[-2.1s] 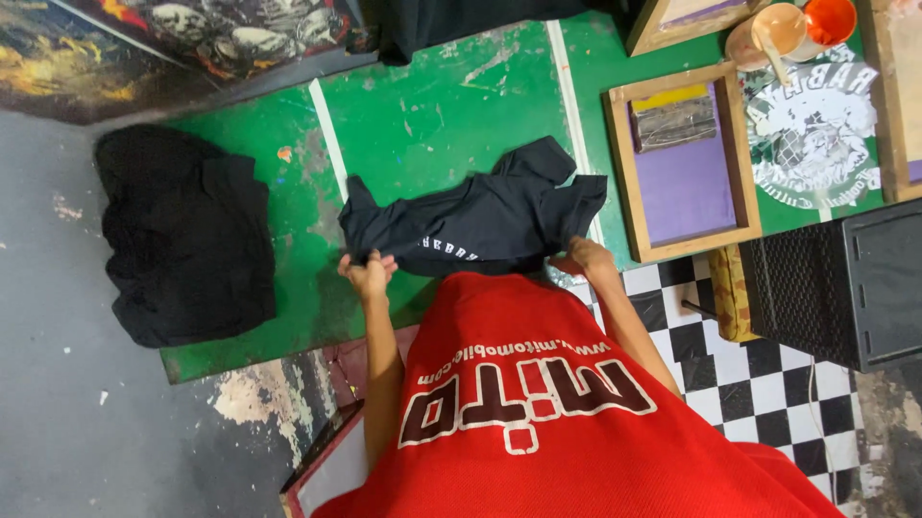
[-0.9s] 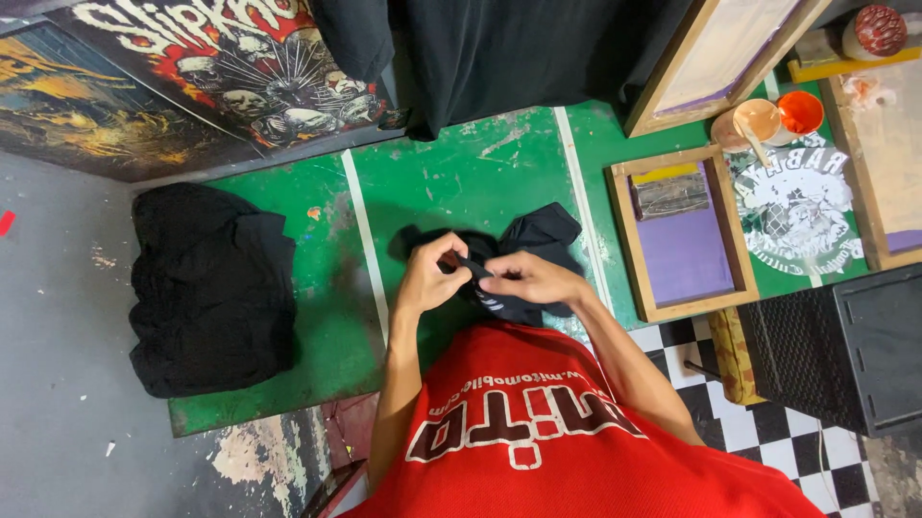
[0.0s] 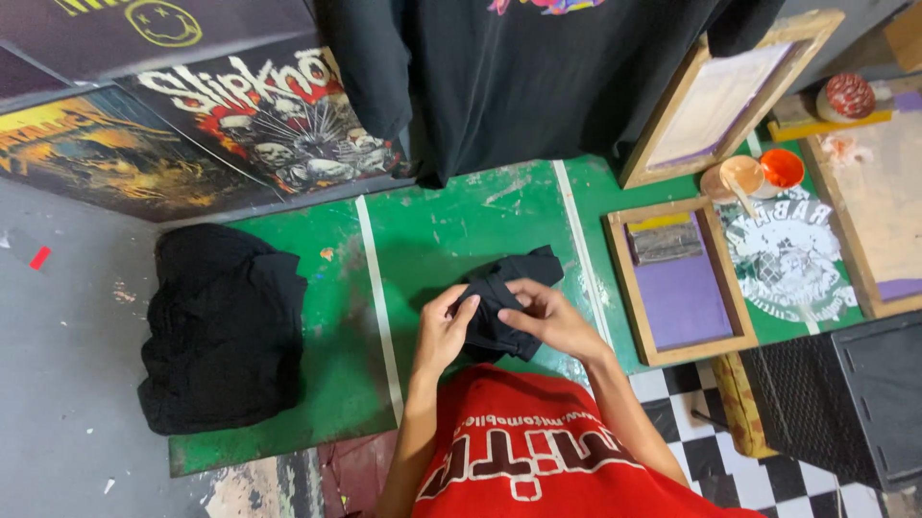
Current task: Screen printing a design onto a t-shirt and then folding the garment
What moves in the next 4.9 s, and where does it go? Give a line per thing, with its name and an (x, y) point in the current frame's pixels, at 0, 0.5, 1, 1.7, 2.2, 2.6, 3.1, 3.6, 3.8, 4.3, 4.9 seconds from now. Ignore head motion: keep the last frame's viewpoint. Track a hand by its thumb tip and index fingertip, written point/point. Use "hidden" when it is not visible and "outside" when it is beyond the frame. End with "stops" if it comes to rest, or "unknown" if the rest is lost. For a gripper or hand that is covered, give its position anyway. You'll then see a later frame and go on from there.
black t-shirt with white lettering: (500, 302) (496, 316) (470, 314) (472, 308) (475, 305) (473, 301) (485, 306) (480, 305) (475, 312) (476, 296) (478, 300)
left hand: (472, 298)/(480, 288) (471, 323)/(472, 307) (440, 281)/(437, 272) (461, 288)/(452, 278) (445, 279)/(446, 273) (445, 272)/(443, 268) (457, 298)/(452, 294) (432, 277)/(432, 274) (415, 255)/(415, 253) (481, 299)/(448, 255) (461, 311)/(442, 280)
right hand: (494, 320)/(487, 297) (475, 320)/(469, 317) (488, 300)/(483, 290) (485, 286)/(462, 255) (472, 292)/(468, 272) (473, 302)/(470, 299) (493, 288)/(485, 278) (506, 357)/(509, 360) (510, 359)/(538, 355) (497, 339)/(486, 246) (500, 275)/(486, 247)

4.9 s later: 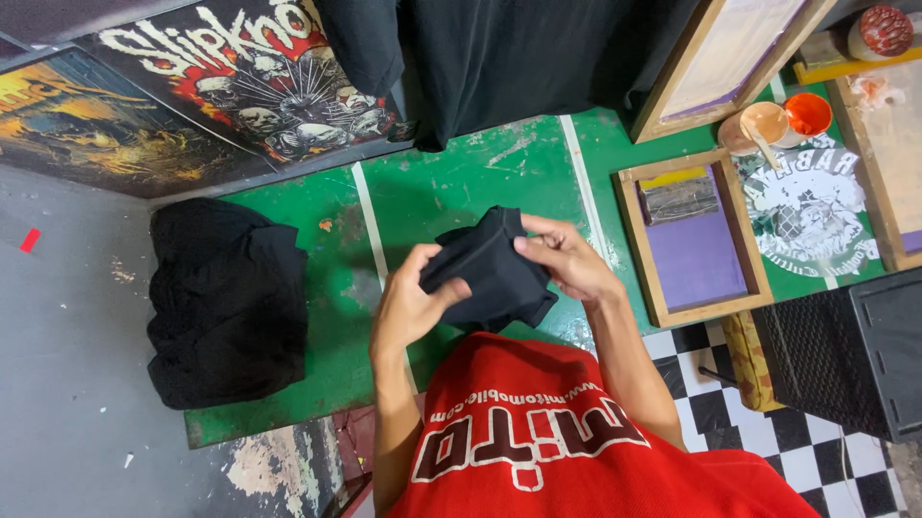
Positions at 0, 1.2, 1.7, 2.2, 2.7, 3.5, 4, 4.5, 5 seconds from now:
black t-shirt with white lettering: (487, 270) (478, 267) (473, 253) (487, 248) (469, 257) (483, 249) (483, 260) (490, 262) (491, 262)
left hand: (469, 282)/(449, 251) (454, 260)/(421, 228) (465, 270)/(411, 235) (469, 271)/(460, 262) (408, 255)/(399, 239) (481, 272)/(489, 264) (485, 274)/(480, 268) (469, 247)/(474, 243) (453, 246)/(459, 250)
right hand: (509, 244)/(494, 214) (532, 272)/(485, 259) (461, 266)/(475, 236) (467, 266)/(475, 237) (504, 240)/(505, 256) (505, 268)/(494, 282) (489, 265)/(484, 262) (481, 243)/(482, 243) (479, 250)/(471, 247)

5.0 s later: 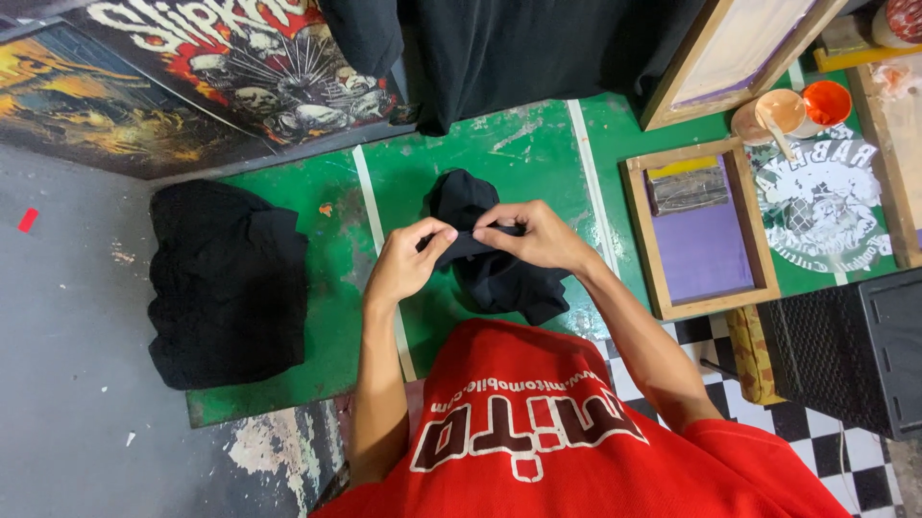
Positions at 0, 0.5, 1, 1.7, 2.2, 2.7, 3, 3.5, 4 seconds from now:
black t-shirt with white lettering: (490, 249) (488, 251) (489, 252) (492, 247) (487, 241) (487, 236) (490, 239) (485, 243) (465, 241)
left hand: (451, 231)/(458, 236) (455, 228)/(453, 249) (460, 231)/(461, 238) (421, 249)/(425, 247) (449, 234)/(446, 225) (466, 255)/(449, 211) (457, 262)/(440, 211) (491, 254)/(492, 218) (425, 218)/(416, 192)
right hand: (478, 237)/(469, 233) (469, 241)/(462, 238) (471, 225)/(468, 227) (530, 189)/(519, 184) (527, 207)/(540, 194) (480, 222)/(520, 176) (532, 195)/(532, 177) (483, 243)/(483, 230) (490, 241)/(481, 234)

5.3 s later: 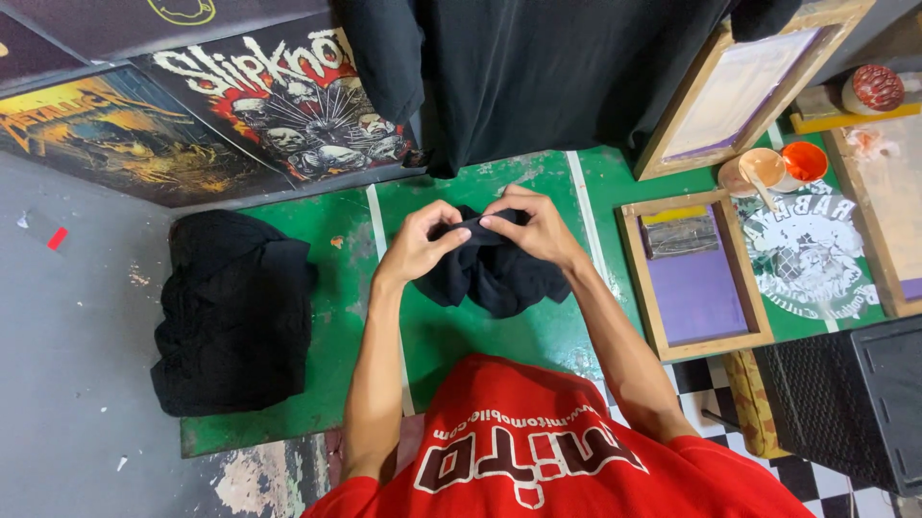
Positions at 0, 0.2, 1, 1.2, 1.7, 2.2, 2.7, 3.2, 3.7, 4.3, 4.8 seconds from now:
black t-shirt with white lettering: (487, 266) (486, 257) (480, 264) (479, 265) (476, 268) (477, 268) (481, 268) (482, 268) (476, 265) (474, 278) (469, 276)
left hand: (467, 233)/(463, 225) (448, 221)/(443, 213) (462, 241)/(468, 244) (434, 240)/(441, 249) (442, 239)/(449, 236) (443, 239)/(454, 244) (454, 239)/(457, 244) (471, 241)/(478, 233) (452, 232)/(460, 226) (479, 266)/(479, 260) (478, 268)/(476, 266)
right hand: (483, 223)/(482, 217) (486, 232)/(484, 229) (484, 243)/(484, 241) (488, 248)/(488, 246) (488, 249)/(486, 246) (493, 247)/(491, 243) (497, 234)/(495, 229) (490, 238)/(488, 235) (492, 229)/(494, 205) (483, 259)/(477, 237) (484, 263)/(484, 265)

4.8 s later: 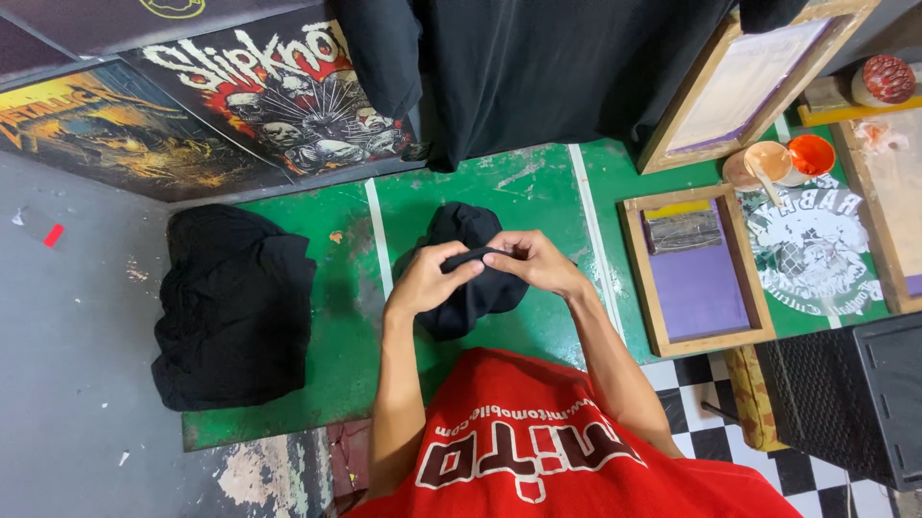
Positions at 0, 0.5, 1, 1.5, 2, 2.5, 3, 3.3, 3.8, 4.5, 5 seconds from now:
left hand: (477, 266)/(476, 263) (481, 277)/(481, 265) (484, 262)/(484, 253) (489, 269)/(494, 239) (476, 249)/(473, 216) (426, 217)/(428, 213) (466, 240)/(463, 234) (481, 249)/(473, 212) (478, 260)/(480, 258) (488, 272)/(487, 271) (477, 246)/(482, 239)
right hand: (484, 260)/(484, 263) (485, 265)/(488, 272) (482, 256)/(485, 259) (485, 258)/(490, 264) (497, 261)/(497, 265) (502, 265)/(500, 267) (509, 267)/(506, 265) (507, 266)/(508, 272) (512, 265)/(513, 268) (498, 267)/(496, 269) (496, 238)/(495, 241)

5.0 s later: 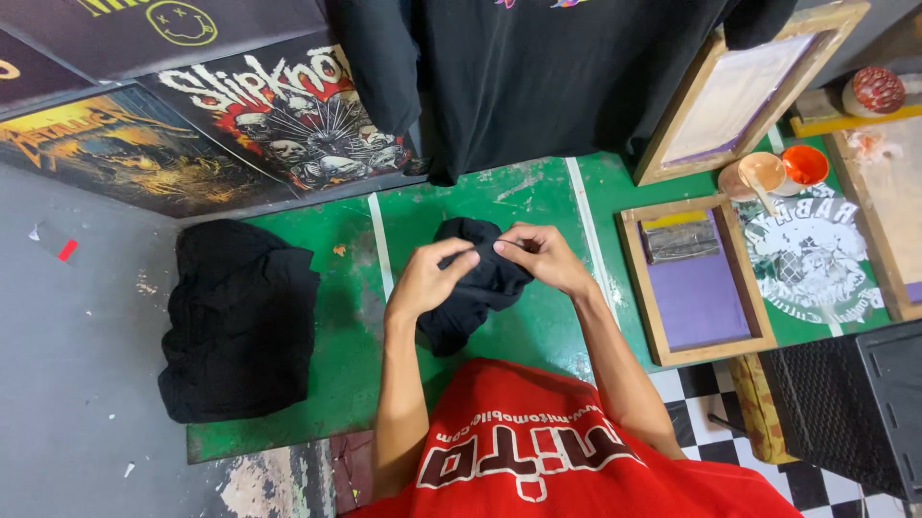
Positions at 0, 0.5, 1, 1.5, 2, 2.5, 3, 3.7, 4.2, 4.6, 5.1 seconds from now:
black t-shirt with white lettering: (471, 281) (470, 281) (472, 285) (479, 284) (493, 290) (495, 292) (476, 283) (482, 285) (494, 265) (487, 276) (489, 256)
left hand: (476, 257)/(480, 250) (461, 248)/(463, 230) (433, 240)/(438, 250) (434, 239)/(440, 248) (469, 253)/(470, 261) (496, 297)/(494, 279) (440, 241)/(437, 227) (470, 253)/(466, 246) (432, 277)/(430, 273) (469, 267)/(469, 253) (458, 277)/(440, 288)
right hand: (494, 249)/(493, 252) (491, 242)/(490, 245) (499, 257)/(501, 261) (504, 263)/(506, 265) (499, 261)/(501, 263) (504, 277)/(504, 278) (508, 251)/(509, 259) (504, 260)/(507, 265) (640, 168)/(630, 174) (470, 273)/(476, 277) (513, 194)/(531, 152)

